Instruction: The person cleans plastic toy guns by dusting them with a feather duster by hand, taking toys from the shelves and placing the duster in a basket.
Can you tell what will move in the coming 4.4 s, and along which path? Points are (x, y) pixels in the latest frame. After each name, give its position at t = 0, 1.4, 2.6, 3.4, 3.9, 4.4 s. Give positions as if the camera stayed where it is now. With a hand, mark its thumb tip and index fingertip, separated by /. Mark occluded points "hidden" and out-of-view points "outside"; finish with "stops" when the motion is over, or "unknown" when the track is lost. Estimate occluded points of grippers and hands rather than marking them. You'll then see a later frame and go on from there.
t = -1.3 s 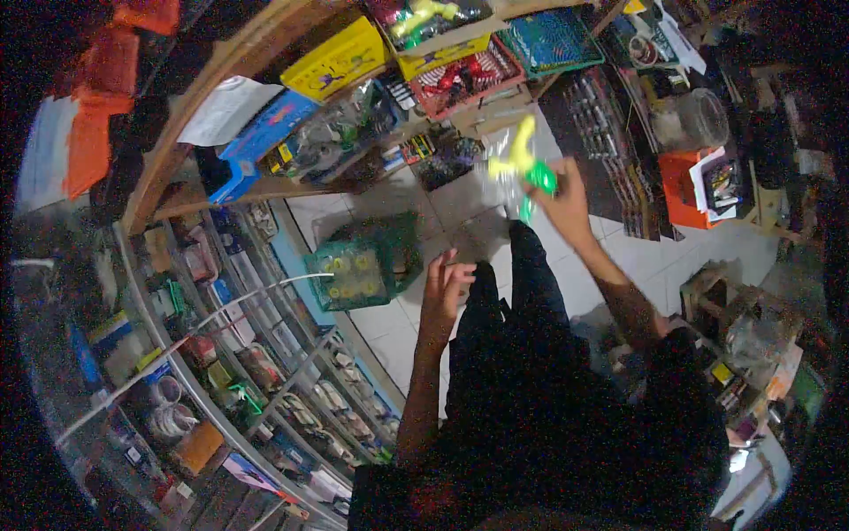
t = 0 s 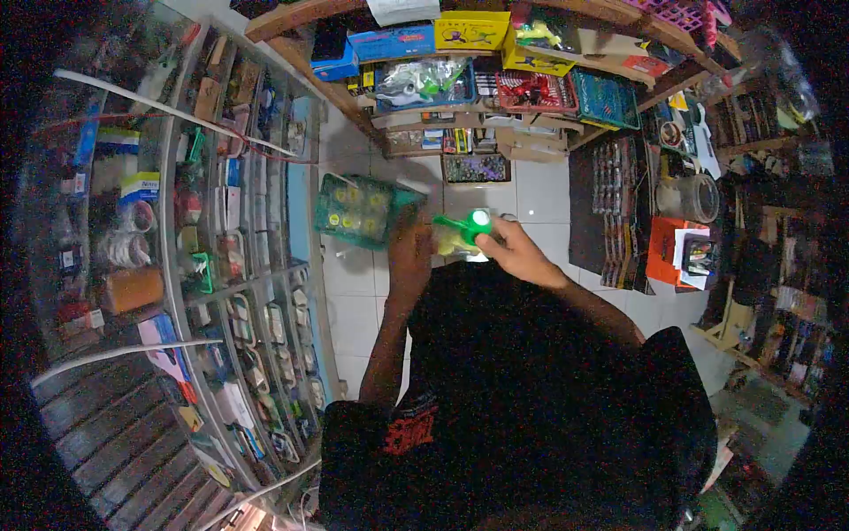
green and yellow toy gun in clear bag: (463, 234) (450, 251) (454, 259) (459, 254) (459, 256) (445, 257)
left hand: (428, 227)/(428, 236) (417, 276)/(412, 281) (436, 278)/(434, 279) (425, 262)/(428, 283) (431, 267)/(425, 272) (427, 259)/(430, 263)
right hand: (474, 245)/(472, 227) (467, 248)/(465, 256) (469, 248)/(477, 250) (462, 270)/(454, 245) (464, 230)/(457, 249) (469, 276)/(467, 220)

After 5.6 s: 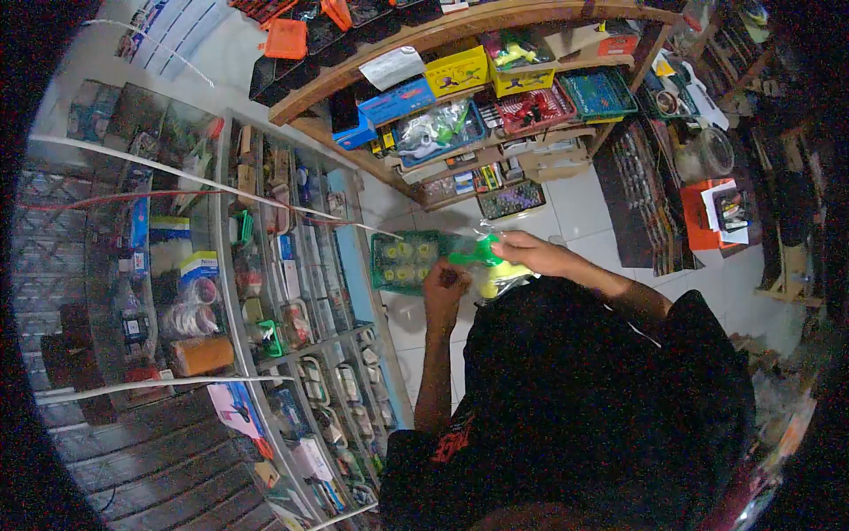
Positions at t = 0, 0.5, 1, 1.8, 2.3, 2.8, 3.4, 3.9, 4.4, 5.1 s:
green and yellow toy gun in clear bag: (491, 262) (493, 247) (493, 252) (480, 268) (441, 243) (393, 221) (384, 240) (370, 237) (359, 244) (344, 239)
black feather duster with pink handle: outside outside outside outside outside (496, 84) (436, 224) (432, 245) (436, 231) (433, 250)
left hand: (466, 275)/(461, 268) (476, 264)/(471, 260) (473, 264)/(475, 261) (469, 287)/(471, 282) (444, 265)/(438, 260) (386, 247)/(388, 234) (382, 261)/(380, 243) (371, 260)/(373, 243) (368, 265)/(374, 249) (345, 271)/(348, 265)
right hand: (495, 251)/(487, 244) (494, 235)/(486, 236) (494, 235)/(489, 241) (617, 39)/(620, 29) outside (577, 189)/(573, 189) (531, 253)/(534, 257) (531, 250)/(548, 259) (540, 238)/(557, 248) (537, 241)/(559, 252)

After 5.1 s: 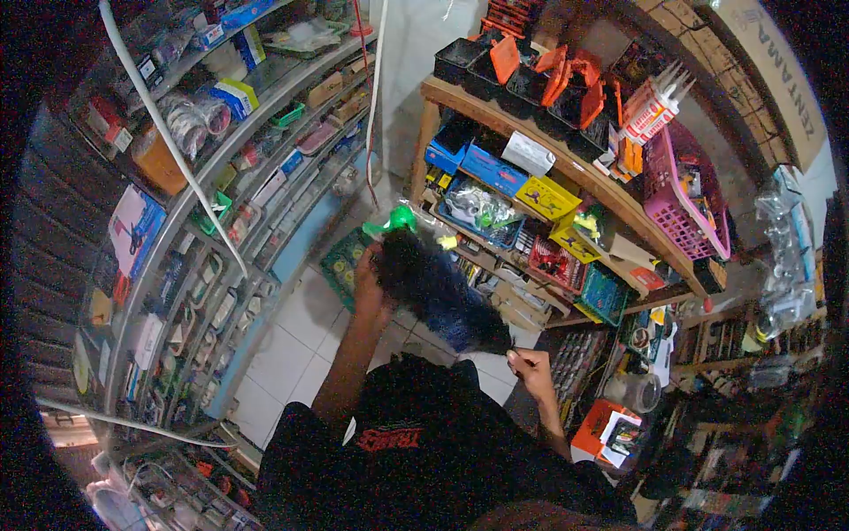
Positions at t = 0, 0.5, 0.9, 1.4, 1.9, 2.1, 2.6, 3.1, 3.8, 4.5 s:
green and yellow toy gun in clear bag: (409, 226) (403, 250) (402, 268) (400, 292) (387, 289) (352, 308) (373, 304) (381, 253) (381, 248) (337, 239)
black feather duster with pink handle: (444, 295) (459, 276) (447, 281) (457, 283) (446, 278) (409, 302) (431, 287) (389, 315) (387, 309) (397, 309)
left hand: (384, 247)/(387, 245) (402, 259)/(403, 261) (406, 273)/(407, 263) (388, 273)/(399, 253) (402, 290)/(404, 267) (411, 287)/(415, 265) (392, 278)/(394, 256) (387, 268)/(400, 248) (390, 256)/(407, 237) (385, 242)/(389, 221)
right hand: (511, 352)/(517, 371) (513, 351)/(521, 367) (514, 349)/(524, 363) (515, 355)/(524, 373) (505, 356)/(516, 376) (498, 356)/(510, 376) (507, 358)/(518, 376) (483, 361)/(495, 374) (478, 365)/(489, 381) (483, 364)/(493, 381)

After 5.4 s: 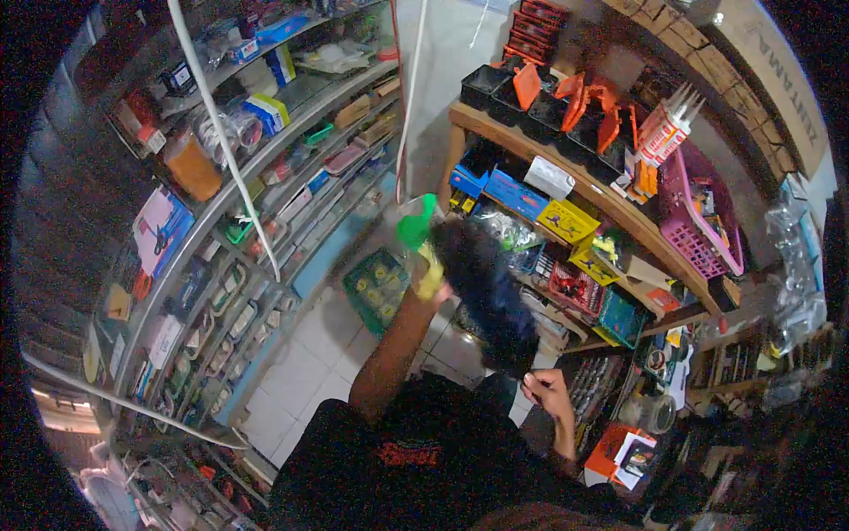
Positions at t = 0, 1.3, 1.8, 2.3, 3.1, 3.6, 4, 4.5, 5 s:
green and yellow toy gun in clear bag: (422, 246) (433, 246) (439, 235) (444, 289) (499, 267) (491, 269) (561, 267) (606, 271) (615, 253)
black feather duster with pink handle: (488, 296) (500, 282) (504, 280) (502, 272) (605, 282) (741, 232) (736, 226) (722, 264) (722, 264)
left hand: (445, 245)/(460, 236) (467, 250)/(480, 240) (469, 250)/(481, 240) (461, 270)/(471, 263) (521, 293)/(527, 284) (491, 277)/(492, 276) (545, 261)/(543, 265) (595, 262)/(590, 267) (609, 235)/(609, 226)
right hand: (528, 375)/(531, 394) (553, 362)/(552, 379) (529, 368)/(526, 387) (550, 358)/(550, 377) (597, 360)/(582, 369) (734, 256)/(742, 244) (733, 246)/(740, 242) (655, 333)/(659, 327) (607, 369)/(611, 362)

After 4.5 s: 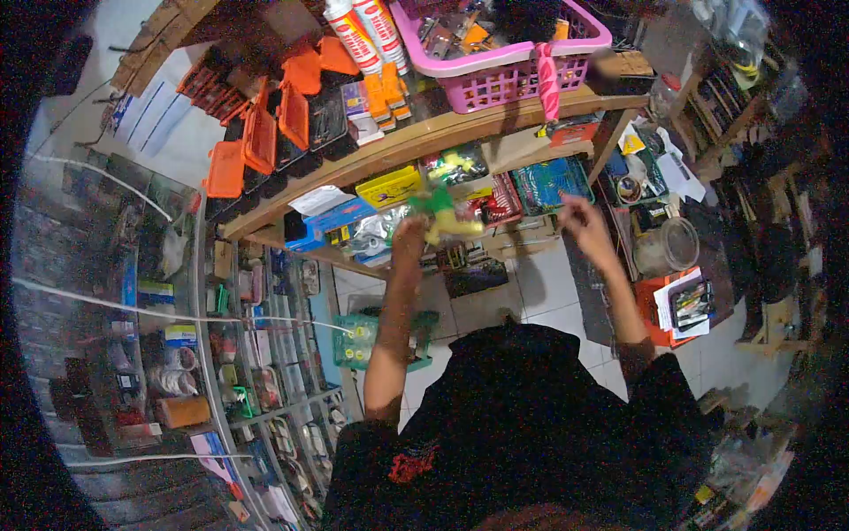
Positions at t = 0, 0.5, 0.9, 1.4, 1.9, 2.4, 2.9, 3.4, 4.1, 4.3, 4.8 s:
green and yellow toy gun in clear bag: (443, 215) (461, 162) (456, 169) (451, 163) (451, 163) hidden hidden hidden hidden hidden hidden
red and black toy gun: hidden hidden hidden hidden hidden (469, 202) (469, 202) (476, 205) (499, 235) (492, 272) (490, 265)
left hand: (422, 221)/(429, 224) (439, 154)/(433, 145) (439, 150)/(429, 139) (440, 243)/(420, 226) (450, 366)/(443, 369) (441, 362)/(441, 362) (443, 377)/(443, 378) (429, 375)/(430, 376) (419, 329)/(417, 328) (458, 285)/(466, 281) (466, 241)/(494, 245)
right hand: (564, 215)/(566, 199) (552, 284)/(555, 268) (527, 299)/(529, 279) (515, 273)/(512, 254) (448, 184)/(446, 179) (483, 200)/(479, 191) (463, 187)/(472, 168) (481, 206)/(484, 195) (491, 233)/(493, 222) (493, 281)/(485, 261) (562, 136)/(555, 119)

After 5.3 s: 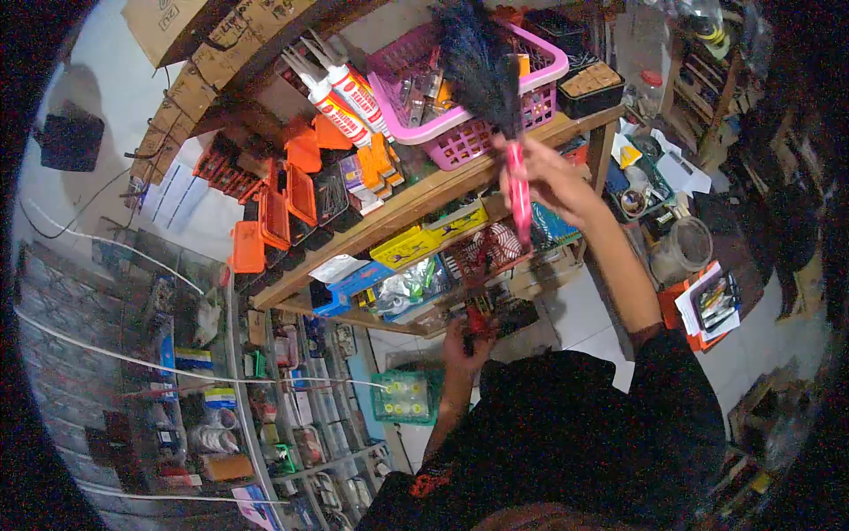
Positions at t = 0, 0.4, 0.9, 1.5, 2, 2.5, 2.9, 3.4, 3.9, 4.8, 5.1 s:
black feather duster with pink handle: (486, 82) (506, 157) (482, 246) (445, 285) (459, 289) (461, 286) (463, 256) (472, 254) (459, 286) (459, 276) (463, 288)
red and black toy gun: (478, 323) (494, 338) (432, 276) hidden hidden hidden (424, 279) (441, 281) (421, 291) (491, 326) (430, 316)
left hand: (463, 320)/(479, 311) (470, 327)/(496, 322) (391, 274)/(421, 253) (404, 289)/(408, 263) (452, 303)/(438, 280) (457, 313)/(449, 294) (442, 288)/(446, 276) (450, 302)/(451, 277) (426, 294)/(429, 284) (464, 329)/(466, 316) (414, 313)/(414, 305)
right hand: (517, 170)/(496, 148) (561, 251)/(551, 244) (555, 314)/(550, 318) (529, 337)/(524, 328) (538, 329)/(541, 333) (537, 331)/(544, 340) (540, 318)/(539, 329) (542, 325)/(546, 319) (546, 329)/(548, 334) (546, 329)/(555, 335) (547, 325)/(562, 339)

